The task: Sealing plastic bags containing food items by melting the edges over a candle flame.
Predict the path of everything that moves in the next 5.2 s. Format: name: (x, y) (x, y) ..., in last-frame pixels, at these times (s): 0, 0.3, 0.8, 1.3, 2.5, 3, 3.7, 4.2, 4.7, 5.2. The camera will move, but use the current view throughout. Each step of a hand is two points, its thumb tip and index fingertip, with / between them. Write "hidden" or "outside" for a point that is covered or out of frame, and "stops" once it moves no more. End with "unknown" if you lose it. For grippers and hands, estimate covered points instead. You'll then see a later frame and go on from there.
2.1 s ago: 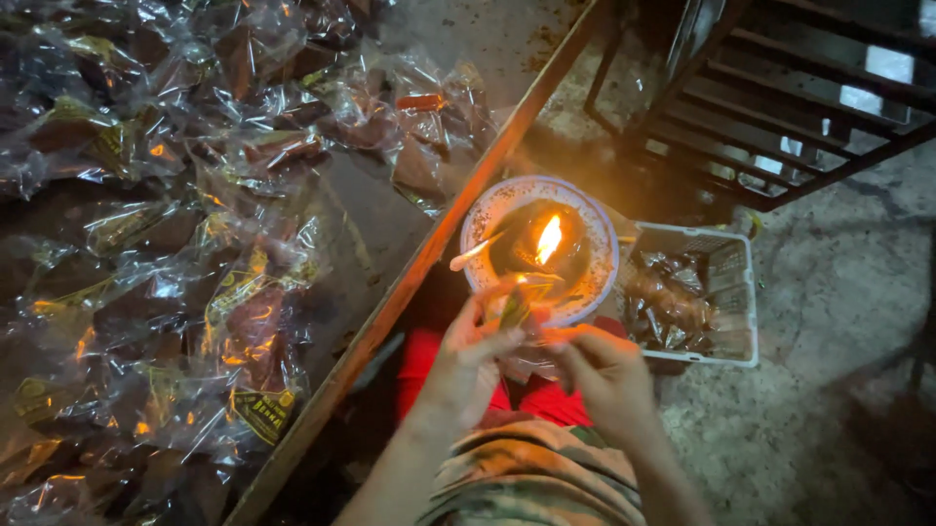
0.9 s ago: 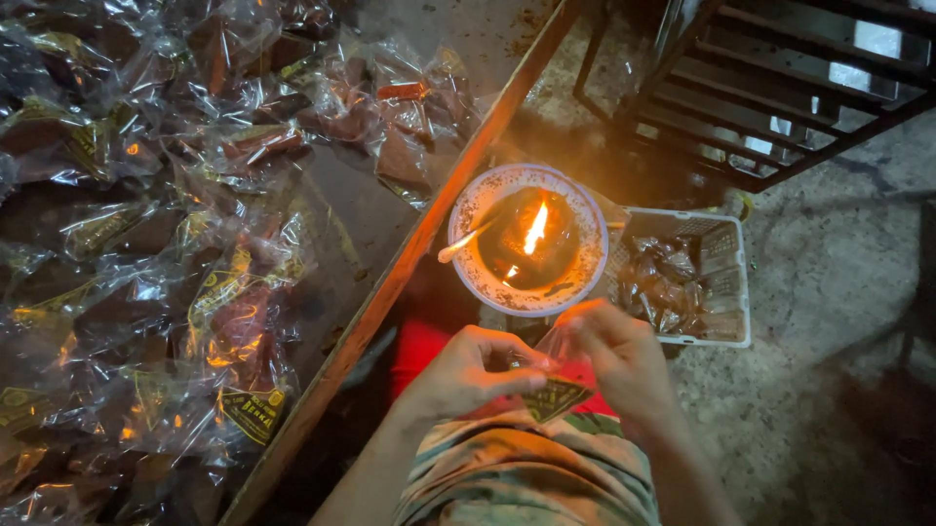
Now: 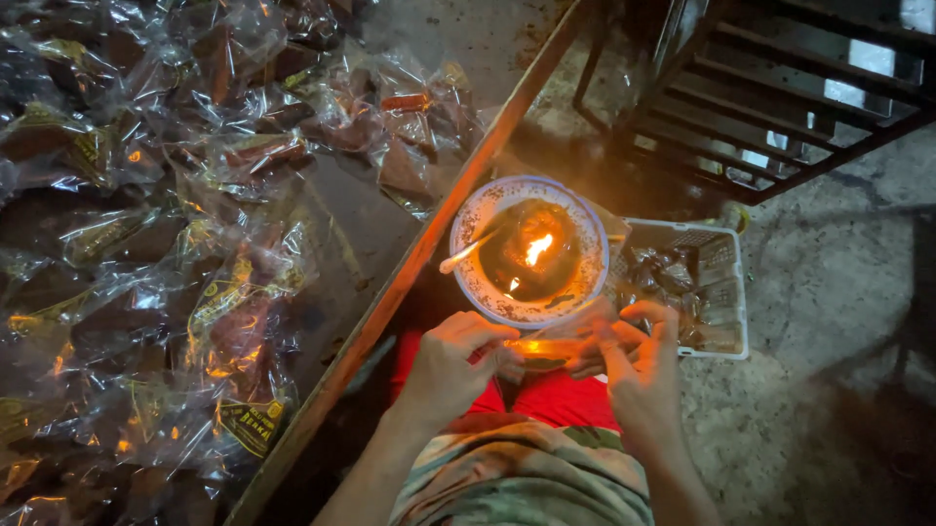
clear bag of brown food with yellow label: (544, 351) (522, 341) (541, 355) (523, 324) hidden hidden hidden hidden hidden hidden
clear bag of brown food with yellow label: (407, 171) (407, 171) (407, 171) (407, 171) (403, 170) (414, 234) (505, 325) (500, 364) (521, 348) (532, 370)
left hand: (510, 348)/(514, 336) (496, 329)/(499, 331) (522, 347)/(535, 324) (531, 289)/(540, 317) (430, 170)/(369, 160) (406, 221)/(377, 193) (487, 319)/(482, 281) (493, 326)/(522, 310) (502, 328)/(502, 323) (512, 348)/(522, 353)
right hand: (602, 325)/(625, 320) (555, 337)/(561, 343) (554, 348)/(574, 356) (624, 332)/(634, 347) (672, 357)/(645, 362) (577, 343)/(579, 321) (529, 354)/(529, 319) (505, 380)/(498, 392) (552, 364)/(574, 296) (560, 357)/(587, 312)

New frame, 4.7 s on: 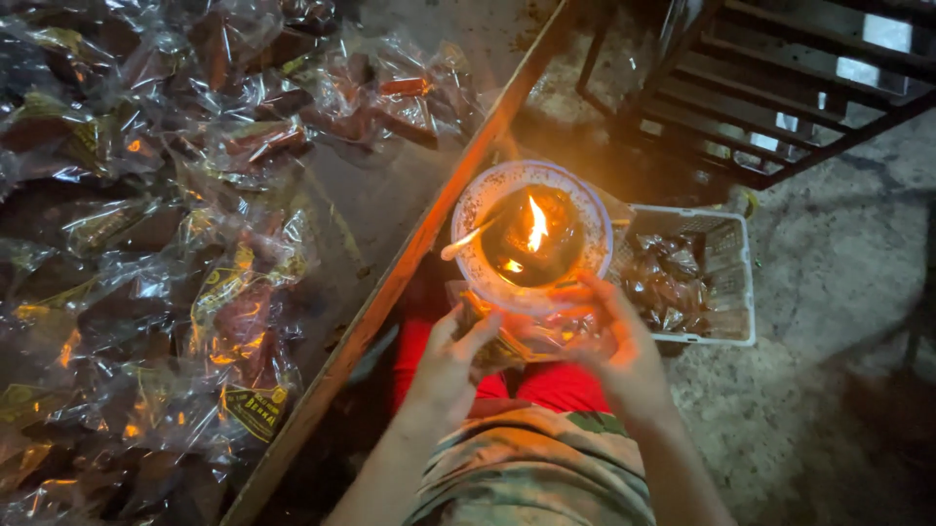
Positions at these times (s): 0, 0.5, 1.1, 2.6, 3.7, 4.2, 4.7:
clear bag of brown food with yellow label: (524, 330) (535, 353) (537, 349) (526, 302) (588, 397) hidden hidden
clear bag of brown food with yellow label: (227, 282) (227, 282) (227, 282) (227, 282) (227, 282) (227, 282) (215, 247)
left hand: (505, 311)/(505, 307) (515, 332)/(525, 337) (514, 332)/(520, 336) (535, 283)/(546, 307) (560, 416)/(602, 339) (283, 251)/(239, 238) (264, 263)/(223, 257)
right hand: (556, 346)/(578, 278) (564, 340)/(591, 294) (568, 345)/(583, 349) (657, 314)/(667, 313) (563, 377)/(559, 391) (661, 348)/(662, 347) (626, 337)/(618, 337)

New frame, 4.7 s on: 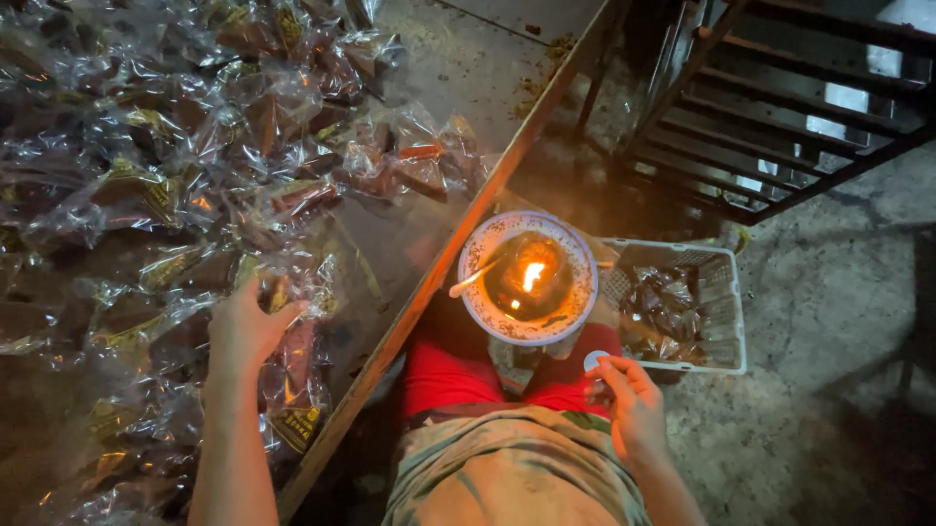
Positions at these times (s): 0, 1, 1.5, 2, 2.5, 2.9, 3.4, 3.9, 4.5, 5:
clear bag of brown food with yellow label: (269, 289) (505, 366) (516, 363) (515, 380) (522, 399) (546, 394) (542, 374) (545, 352) (530, 351) (536, 352)
left hand: (306, 302)/(273, 296) (538, 368)/(532, 342) (500, 328)/(504, 335) (502, 362)/(484, 301) (539, 400)/(523, 390) (549, 412)/(542, 401) (527, 369)/(524, 360) (529, 357)/(519, 330) (513, 325)/(499, 330) (542, 349)/(527, 330)
right hand: (605, 366)/(598, 366) (535, 340)/(541, 365) (531, 353)/(536, 340) (545, 368)/(537, 365) (547, 383)/(545, 406) (587, 352)/(562, 332) (586, 329)/(581, 346) (592, 335)/(612, 319) (564, 335)/(578, 351) (551, 336)/(568, 329)

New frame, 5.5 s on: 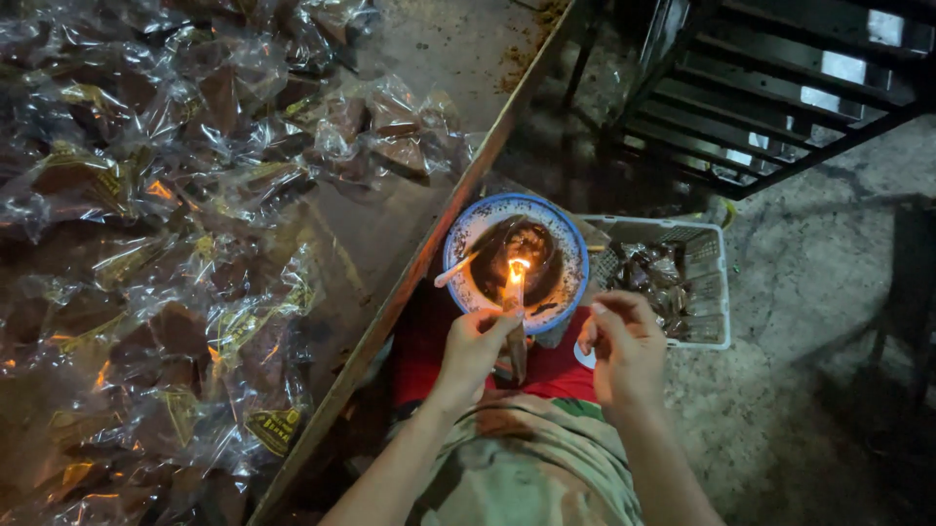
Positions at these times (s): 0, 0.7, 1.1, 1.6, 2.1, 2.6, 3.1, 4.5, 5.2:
clear bag of brown food with yellow label: (513, 329) (538, 378) hidden hidden hidden hidden hidden hidden hidden
clear bag of brown food with yellow label: (338, 146) (338, 146) (338, 146) (293, 178) (442, 285) (525, 365) (523, 362) (521, 326) (529, 326)
left hand: (531, 315)/(527, 330) (543, 403)/(556, 360) (386, 191)/(359, 173) (309, 186)/(256, 164) (458, 302)/(456, 282) (506, 353)/(511, 366) (498, 352)/(498, 350) (539, 333)/(526, 328) (556, 341)/(533, 343)
right hand: (595, 307)/(599, 300) (542, 364)/(544, 361) (667, 347)/(656, 357) (648, 348)/(644, 345) (505, 349)/(527, 290) (492, 402)/(526, 315) (563, 370)/(593, 316) (590, 322)/(609, 320) (537, 308)/(540, 315)

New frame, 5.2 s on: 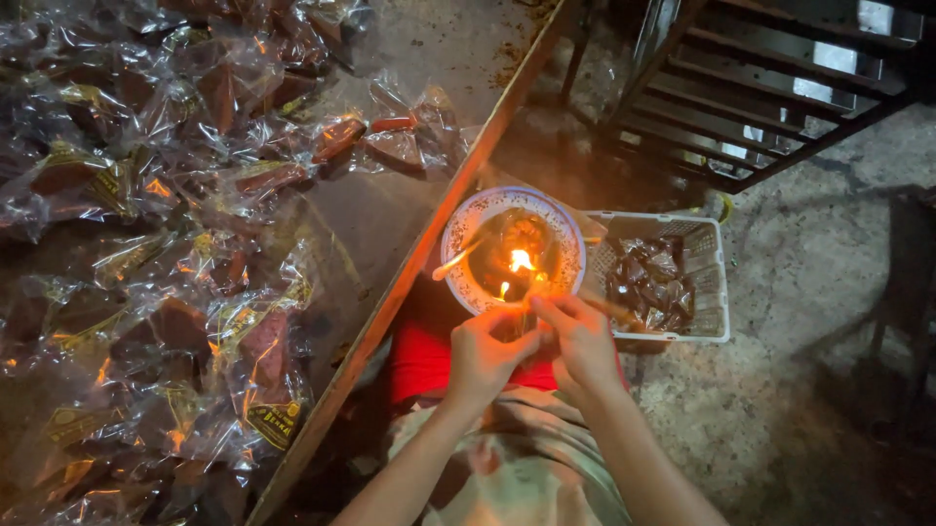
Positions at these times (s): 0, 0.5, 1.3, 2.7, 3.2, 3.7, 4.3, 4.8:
clear bag of brown food with yellow label: (526, 314) (577, 358) hidden hidden hidden hidden hidden hidden
clear bag of brown food with yellow label: (396, 149) (396, 149) (367, 227) (492, 367) (480, 371) (516, 361) (508, 346) (519, 368)
left hand: (554, 329)/(531, 332) (544, 375)/(552, 302) (337, 194)/(370, 196) (464, 340)/(475, 328) (479, 372)/(472, 318) (517, 352)/(507, 353) (529, 342)/(522, 341) (523, 356)/(517, 341)
right hand: (535, 298)/(538, 305) (582, 344)/(571, 334) (604, 338)/(602, 328) (517, 377)/(508, 355) (513, 383)/(493, 360) (495, 383)/(505, 334) (512, 334)/(532, 348) (525, 388)/(531, 354)

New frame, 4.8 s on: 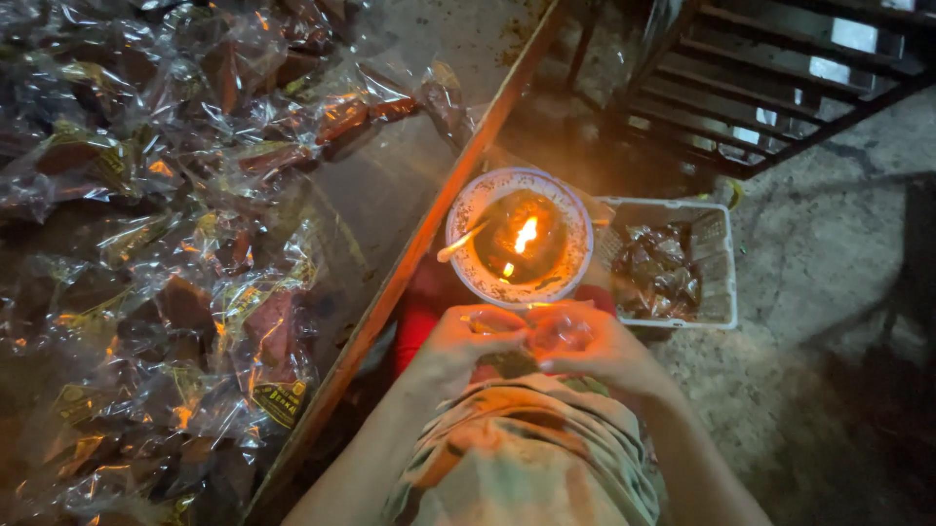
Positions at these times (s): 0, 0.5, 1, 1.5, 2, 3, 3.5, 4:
clear bag of brown food with yellow label: (524, 348) (524, 339) (529, 336) (513, 305) (520, 325) hidden hidden hidden
clear bag of brown food with yellow label: (275, 161) (275, 161) (275, 161) (275, 161) (275, 161) (250, 160) (493, 339) (536, 343)
left hand: (528, 337)/(521, 323) (498, 322)/(502, 302) (539, 342)/(528, 315) (551, 283)/(545, 300) (534, 355)/(524, 306) (249, 165)/(243, 171) (495, 309)/(490, 306) (548, 348)/(532, 342)
right hand: (530, 368)/(536, 335) (556, 328)/(554, 325) (551, 318)/(543, 313) (588, 284)/(584, 279) (534, 302)/(552, 328) (623, 323)/(615, 326) (507, 346)/(492, 308) (538, 338)/(537, 331)

